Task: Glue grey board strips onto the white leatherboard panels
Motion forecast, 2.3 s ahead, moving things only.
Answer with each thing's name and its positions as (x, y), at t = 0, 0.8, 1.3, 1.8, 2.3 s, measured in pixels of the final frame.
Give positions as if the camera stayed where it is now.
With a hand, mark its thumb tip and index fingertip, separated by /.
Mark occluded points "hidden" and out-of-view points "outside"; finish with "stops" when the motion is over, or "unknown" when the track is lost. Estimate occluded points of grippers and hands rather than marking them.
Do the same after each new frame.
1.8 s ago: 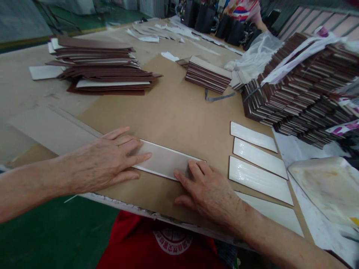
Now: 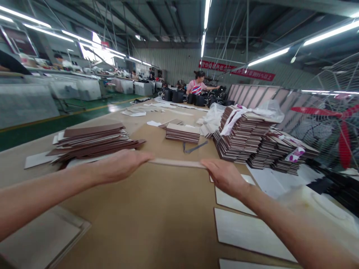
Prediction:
white panel with grey strip glued on: (177, 163) (184, 128) (185, 129) stops
white leatherboard panel: (252, 265) (252, 265) (252, 265) (252, 265) outside
left hand: (146, 152)/(157, 151) (172, 128)/(171, 125) (174, 124)/(170, 125) (200, 239)/(205, 215) outside/(221, 268)
right hand: (209, 169)/(200, 165) (202, 132)/(197, 128) (197, 129)/(199, 130) (297, 245)/(283, 225) outside

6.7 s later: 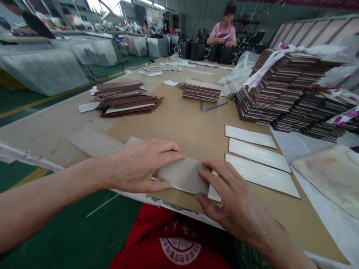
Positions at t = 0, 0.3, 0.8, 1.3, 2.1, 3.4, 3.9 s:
white leatherboard panel: (188, 185) (188, 185) (188, 185) (188, 185) (188, 185) (179, 176) (181, 177)
grey board strip: (171, 168) (199, 167) (186, 177) (184, 177) (184, 177) stops
left hand: (168, 180)/(181, 159) (147, 164)/(154, 144) (151, 179)/(156, 156) (151, 175)/(156, 156) (152, 175)/(157, 157) (151, 178)/(157, 168) (149, 179)/(158, 171)
right hand: (206, 191)/(201, 173) (232, 192)/(227, 175) (221, 195)/(214, 179) (218, 194)/(210, 178) (216, 191)/(208, 177) (215, 195)/(207, 182) (212, 201)/(205, 185)

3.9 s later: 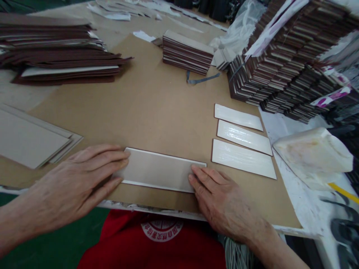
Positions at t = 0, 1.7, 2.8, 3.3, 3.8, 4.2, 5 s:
white leatherboard panel: (160, 170) (161, 186) (168, 172) (194, 26) (191, 40) (191, 42) (187, 40)
grey board strip: (160, 170) (161, 185) (168, 168) (194, 23) (192, 38) (191, 42) (187, 39)
left hand: (115, 179)/(129, 166) (113, 205)/(127, 181) unknown
right hand: (196, 196)/(189, 177) (196, 232)/(195, 198) (243, 174)/(226, 168) (229, 33)/(224, 38) (216, 47)/(214, 50) (214, 53)/(211, 54) (198, 46)/(199, 53)

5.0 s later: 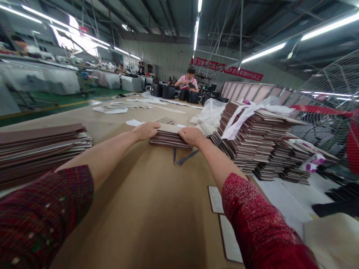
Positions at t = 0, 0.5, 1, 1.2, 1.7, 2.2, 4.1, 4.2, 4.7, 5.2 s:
left hand: (160, 135)/(161, 130) (162, 153)/(175, 140) outside outside outside unknown
right hand: (179, 135)/(181, 138) (227, 157)/(219, 154) outside outside outside unknown

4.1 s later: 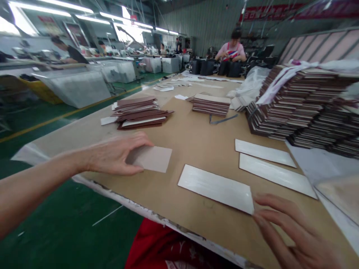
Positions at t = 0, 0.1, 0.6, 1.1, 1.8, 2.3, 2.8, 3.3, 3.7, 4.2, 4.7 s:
grey board strip: (147, 158) (166, 169) (229, 158) (219, 184) (215, 186) (215, 185) (210, 184) stops
left hand: (143, 165)/(152, 150) (164, 181)/(174, 163) (186, 173)/(195, 146) (184, 185)/(190, 162) (183, 185)/(188, 163) (182, 183)/(188, 163) (182, 184)/(189, 171) (183, 183)/(188, 171) (183, 183)/(188, 171) (181, 184)/(188, 171) (181, 184)/(186, 173)
right hand: (252, 220)/(246, 211) (233, 219)/(228, 199) (260, 195)/(258, 176) (262, 208)/(249, 189) (253, 205)/(240, 186) (251, 204)/(239, 187) (249, 208)/(237, 189) (247, 209)/(236, 190) (248, 211)/(239, 192) (247, 211)/(239, 193) (246, 211)/(237, 197)

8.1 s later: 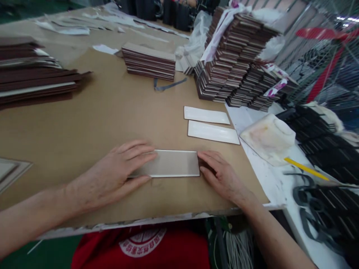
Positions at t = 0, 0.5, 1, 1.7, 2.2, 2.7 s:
grey board strip: (167, 163) (169, 163) (170, 162) (169, 158) (173, 154) (161, 155)
left hand: (147, 176)/(157, 157) (177, 172)/(179, 162) (176, 172)/(176, 166) (176, 166)/(176, 167) (176, 158)/(174, 162) (179, 166)/(185, 161)
right hand: (203, 167)/(195, 154) (203, 169)/(195, 158) (202, 169)/(195, 158) (207, 163)/(199, 153) (200, 156)/(190, 155) (198, 163)/(187, 154)

